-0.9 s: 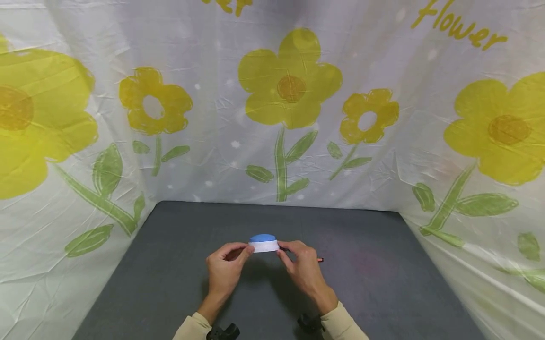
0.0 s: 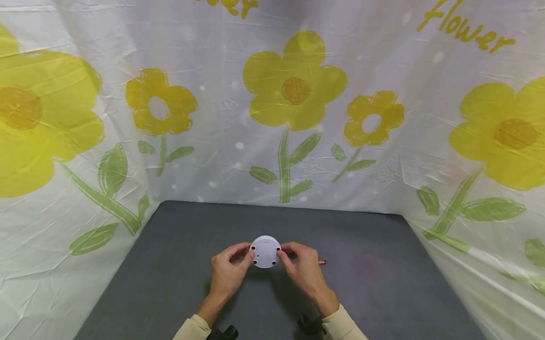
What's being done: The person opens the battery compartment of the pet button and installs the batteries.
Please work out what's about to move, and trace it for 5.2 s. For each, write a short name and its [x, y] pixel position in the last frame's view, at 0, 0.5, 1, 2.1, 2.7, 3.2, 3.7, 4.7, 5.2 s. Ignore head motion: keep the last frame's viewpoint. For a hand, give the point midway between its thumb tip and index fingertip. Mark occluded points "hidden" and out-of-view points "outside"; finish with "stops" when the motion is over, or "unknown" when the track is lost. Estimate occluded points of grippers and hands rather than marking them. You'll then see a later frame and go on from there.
blue and white pet button: [265, 252] [265, 260] [264, 267] stops
white battery cover: [266, 245] [265, 252] [265, 259] [265, 261] [260, 262] [260, 260] [260, 259] [315, 237] [338, 257]
left hand: [249, 249] [250, 256] [251, 263] stops
right hand: [273, 252] [273, 257] [273, 264] [271, 259] [259, 260] [258, 260] [256, 260] [318, 235] [339, 253]

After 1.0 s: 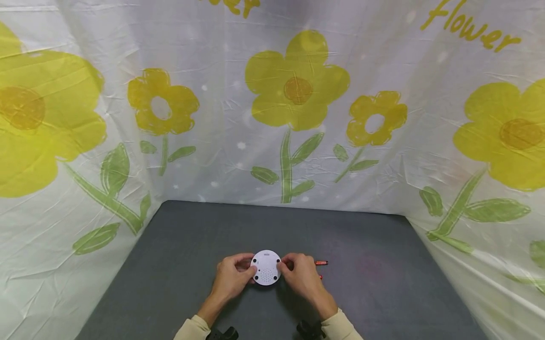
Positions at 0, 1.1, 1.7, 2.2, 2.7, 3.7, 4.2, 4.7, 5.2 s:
white battery cover: [267, 260] [267, 262] [262, 263] [262, 261] [262, 260] [317, 239] [340, 258] [343, 271] [347, 275]
right hand: [274, 264] [272, 260] [261, 260] [260, 260] [258, 261] [320, 236] [341, 254] [344, 268] [344, 265]

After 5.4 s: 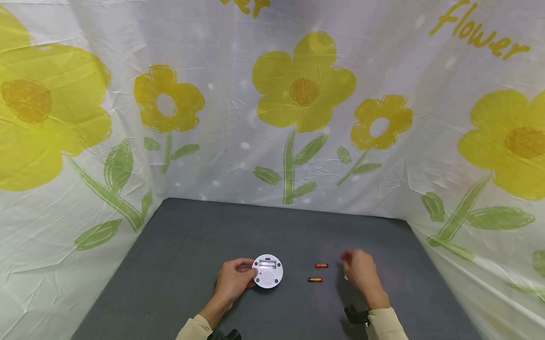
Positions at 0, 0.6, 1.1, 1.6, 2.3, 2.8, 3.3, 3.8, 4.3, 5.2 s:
red and black battery: [321, 265] [321, 265] [320, 265] [317, 260] [298, 247] [280, 253] [271, 260] [265, 261] stops
right hand: [339, 261] [321, 263] [317, 266] [314, 261] [294, 249] [276, 255] [269, 260] [264, 261] [268, 255] [269, 261]

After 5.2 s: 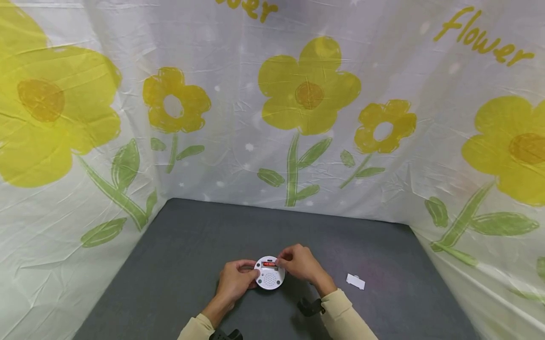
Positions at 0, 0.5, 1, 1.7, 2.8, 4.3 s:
red and black battery: [318, 282] [318, 282] [318, 282] [318, 282] [315, 281] [273, 261]
right hand: [272, 262] [273, 264] [273, 262] [301, 259] [312, 280] [269, 261]

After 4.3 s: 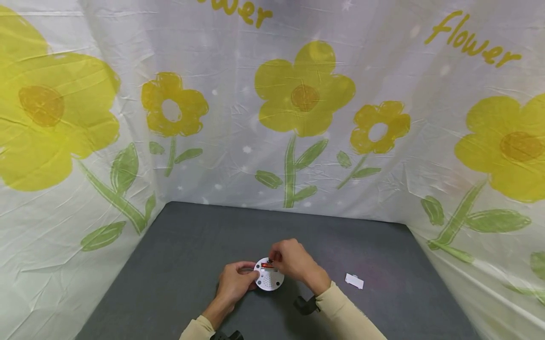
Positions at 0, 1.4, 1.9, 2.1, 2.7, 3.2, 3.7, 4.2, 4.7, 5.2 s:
right hand: [268, 261] [262, 260] [259, 263] [259, 263] [259, 265] [262, 263] [286, 253] [333, 259] [346, 272] [346, 276]

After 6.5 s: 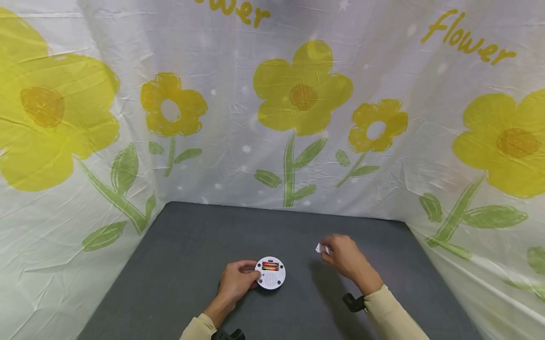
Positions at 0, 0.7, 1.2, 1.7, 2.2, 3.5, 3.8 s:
white battery cover: [323, 248] [289, 249] [275, 255] [269, 261] stops
right hand: [316, 251] [283, 249] [270, 254] [263, 262] [261, 263] [269, 257] [270, 259]

